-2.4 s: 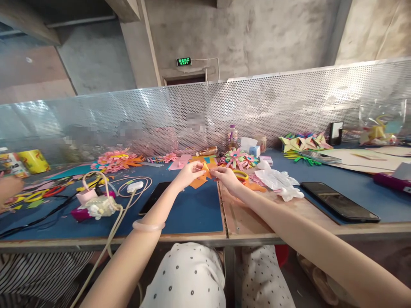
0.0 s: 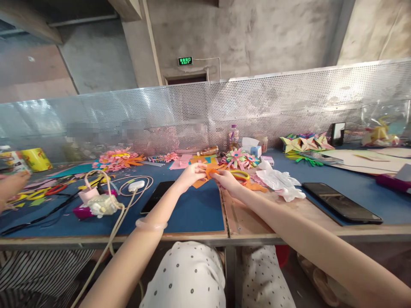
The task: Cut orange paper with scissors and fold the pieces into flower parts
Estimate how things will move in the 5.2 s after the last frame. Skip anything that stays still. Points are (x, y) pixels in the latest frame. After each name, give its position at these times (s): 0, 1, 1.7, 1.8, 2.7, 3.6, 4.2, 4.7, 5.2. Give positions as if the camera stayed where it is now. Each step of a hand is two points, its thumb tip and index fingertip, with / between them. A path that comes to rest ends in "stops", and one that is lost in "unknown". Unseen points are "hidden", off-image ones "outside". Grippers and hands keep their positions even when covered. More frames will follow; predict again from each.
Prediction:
left hand: (208, 176)/(208, 167) (207, 174)/(206, 168) (207, 171)/(209, 171) (207, 171)/(209, 171) (208, 171)/(210, 171) (209, 174)/(211, 172) (208, 167)/(211, 167) (211, 171)/(212, 172) (207, 167)/(207, 169)

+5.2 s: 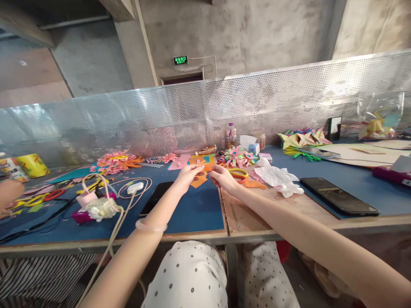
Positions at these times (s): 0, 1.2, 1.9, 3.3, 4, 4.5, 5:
right hand: (209, 173)/(210, 175) (216, 170)/(214, 166) (210, 171)/(207, 167) (212, 174)/(202, 168) (212, 178)/(203, 171) (213, 176)/(205, 174) (209, 171)/(207, 174)

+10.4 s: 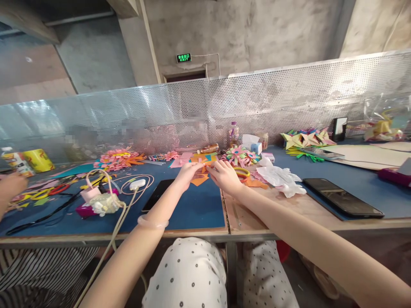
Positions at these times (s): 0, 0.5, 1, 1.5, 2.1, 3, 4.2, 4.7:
left hand: (205, 164)/(207, 165) (206, 165)/(208, 166) (207, 167)/(209, 168) (207, 168)/(209, 169) (207, 169)/(209, 169) (207, 167)/(207, 168) (210, 172)/(210, 170) (210, 173)/(211, 173)
right hand: (212, 173)/(207, 169) (215, 163)/(212, 166) (212, 168)/(211, 174) stops

